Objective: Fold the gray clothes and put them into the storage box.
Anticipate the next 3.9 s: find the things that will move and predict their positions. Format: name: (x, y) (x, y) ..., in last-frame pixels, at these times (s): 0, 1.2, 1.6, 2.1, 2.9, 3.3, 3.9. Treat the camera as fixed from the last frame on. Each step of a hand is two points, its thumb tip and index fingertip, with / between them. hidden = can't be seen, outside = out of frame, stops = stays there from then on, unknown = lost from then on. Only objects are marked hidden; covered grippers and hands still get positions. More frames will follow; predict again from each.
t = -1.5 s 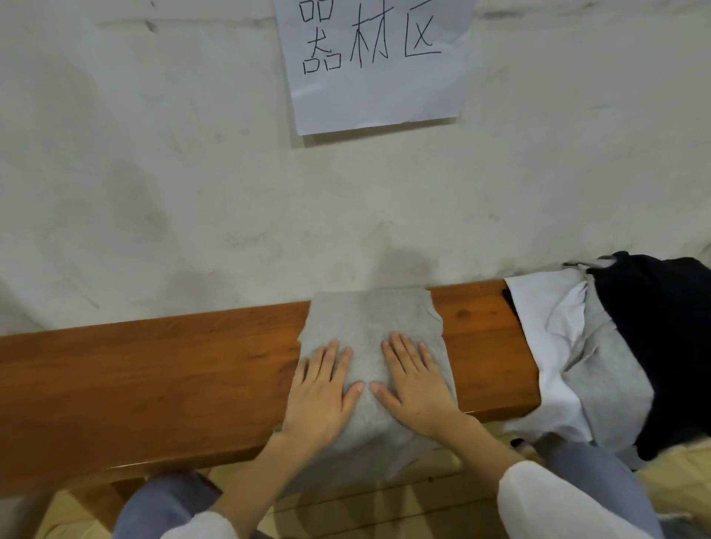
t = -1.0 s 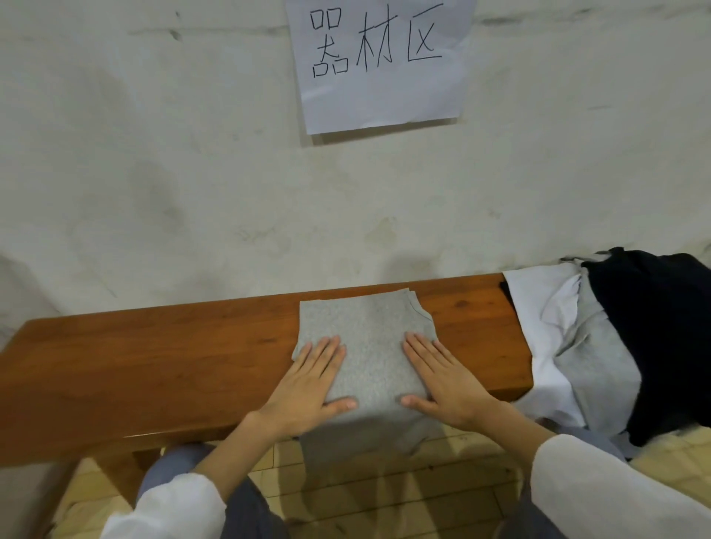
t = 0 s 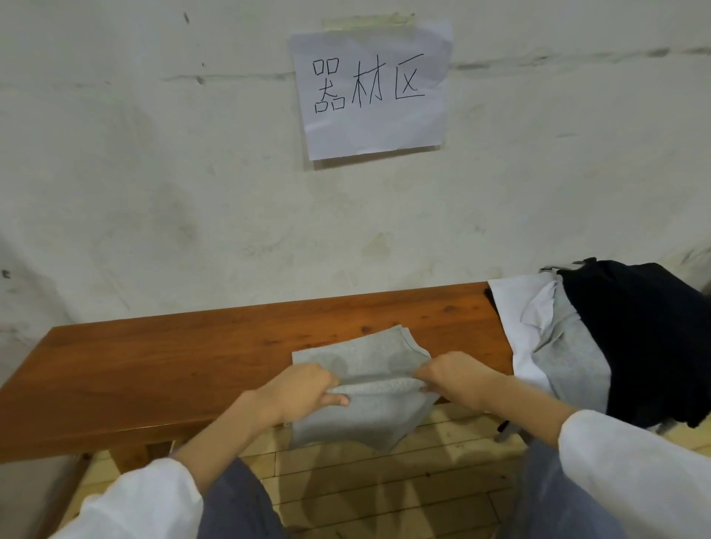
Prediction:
gray sleeveless top: (363, 388) (370, 342) (371, 344) (361, 335) (360, 333) (360, 339) (607, 391)
left hand: (351, 399)/(325, 405) (330, 337)/(331, 323) (324, 323)/(318, 321) (308, 305)/(305, 296) (337, 339)/(321, 328) (326, 354)/(316, 364) (503, 340)/(487, 311)
right hand: (424, 383)/(414, 379) (422, 325)/(414, 307) (392, 314)/(398, 306) (373, 292)/(374, 286) (406, 327)/(418, 305) (403, 336)/(422, 336) (666, 405)/(679, 421)

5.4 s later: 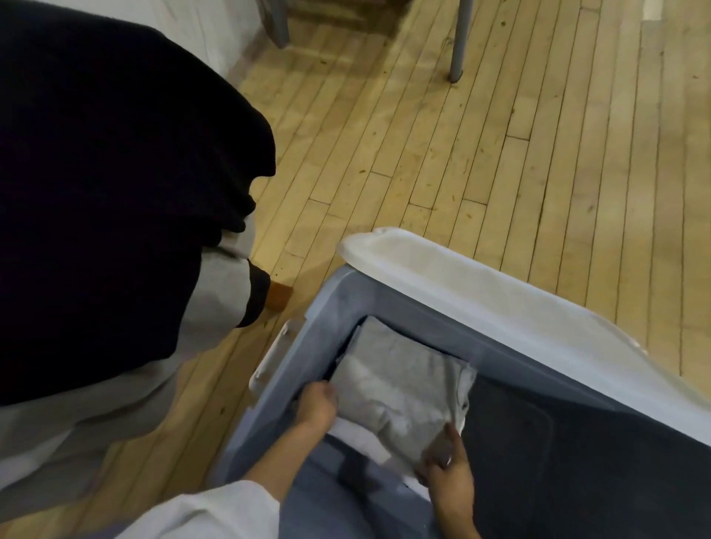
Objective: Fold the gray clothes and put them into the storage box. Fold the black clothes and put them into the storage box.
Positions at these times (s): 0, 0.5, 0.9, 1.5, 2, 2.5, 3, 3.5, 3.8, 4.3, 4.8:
gray sleeveless top: (400, 391) (389, 398) (384, 400) (357, 486) hidden hidden hidden hidden hidden hidden hidden
black sleeveless top: (117, 200) (117, 200) (117, 200) (117, 200) (98, 176) (0, 180) outside outside outside outside outside
left hand: (327, 393)/(334, 394) (331, 443)/(333, 418) (360, 444)/(357, 399) (231, 300)/(244, 312) outside unknown
right hand: (427, 467)/(444, 420) (426, 453)/(440, 415) (383, 404)/(427, 373) (220, 328)/(210, 320) outside outside unknown

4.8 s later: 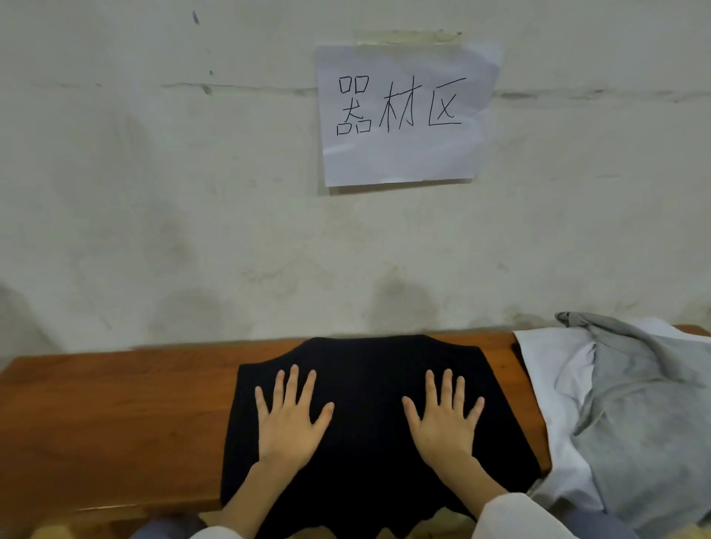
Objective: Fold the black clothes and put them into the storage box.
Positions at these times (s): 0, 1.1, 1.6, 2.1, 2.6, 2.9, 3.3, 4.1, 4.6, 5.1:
black sleeveless top: (372, 428) hidden hidden (364, 430) (369, 402) (366, 405) (364, 414) (366, 413) (364, 393) (365, 398)

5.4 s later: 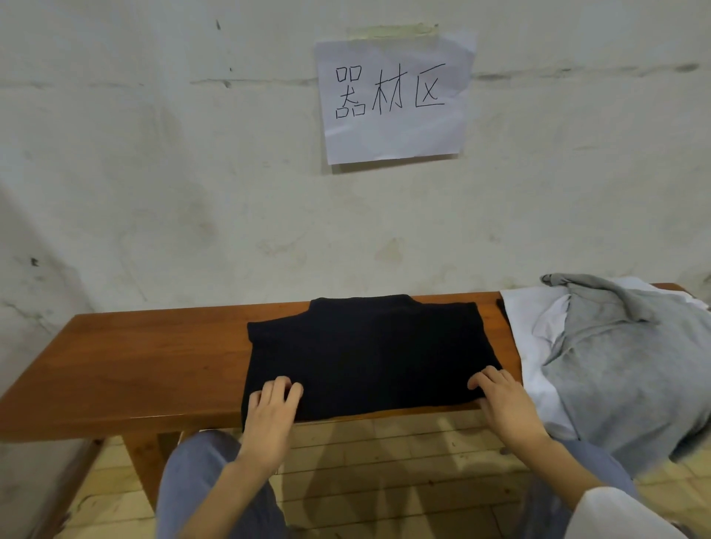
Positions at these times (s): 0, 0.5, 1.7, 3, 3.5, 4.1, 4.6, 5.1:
black sleeveless top: (370, 361) (370, 343) (362, 352) (369, 363) (364, 382) (381, 348) (367, 335) (373, 357)
left hand: (279, 451)/(297, 408) (239, 377)/(253, 368) (335, 329)/(328, 313) (369, 378)/(366, 339) (357, 430)/(346, 382) (338, 296)/(341, 296) (324, 356)/(341, 348) (324, 330)/(327, 319)
right hand: (480, 408)/(469, 391) (513, 342)/(504, 331) (391, 327)/(415, 310) (385, 369)/(393, 329) (391, 407)/(402, 378) (414, 293)/(414, 296) (425, 368)/(400, 342) (419, 346)/(406, 334)

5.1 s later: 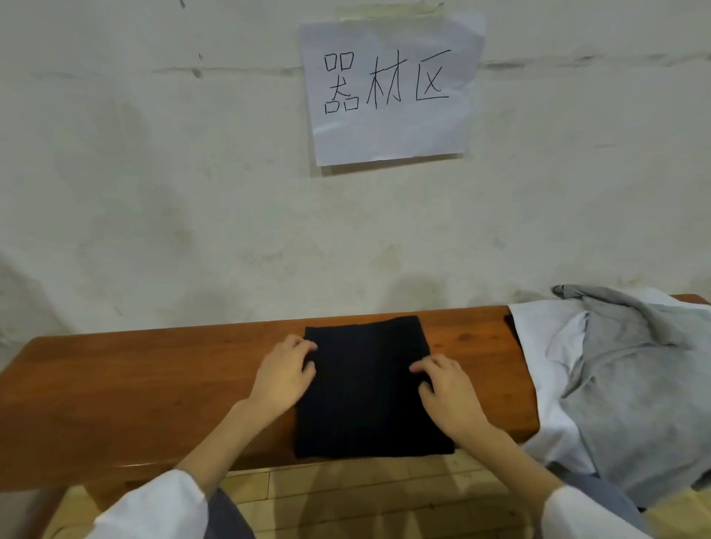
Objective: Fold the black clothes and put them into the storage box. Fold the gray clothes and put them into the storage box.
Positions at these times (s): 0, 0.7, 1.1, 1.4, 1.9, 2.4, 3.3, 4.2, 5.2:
black sleeveless top: (369, 389) (366, 373) (364, 366) (368, 373) (367, 386) (446, 409) outside outside outside
left hand: (313, 357)/(317, 343) (315, 319)/(312, 319) (350, 348)/(343, 325) (369, 379)/(356, 369) (324, 394)/(313, 402) (387, 415)/(385, 410) outside outside outside
right hand: (422, 376)/(406, 361) (407, 320)/(410, 318) (378, 338)/(385, 319) (377, 376)/(391, 376) (414, 389)/(434, 396) (492, 390)/(508, 382) outside outside outside

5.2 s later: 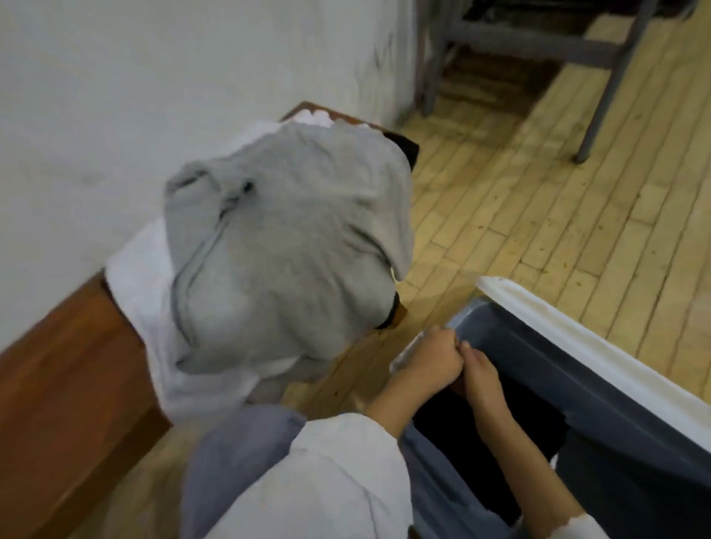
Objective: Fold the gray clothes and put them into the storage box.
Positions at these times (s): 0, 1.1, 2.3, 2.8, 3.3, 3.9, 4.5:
gray sleeveless top: (289, 244) (321, 240) (164, 415) (173, 417) (154, 420) (156, 418) (157, 424)
left hand: (455, 342)/(451, 348) outside outside outside outside outside outside
right hand: (459, 343)/(445, 348) (161, 287)/(187, 254) outside outside outside outside outside

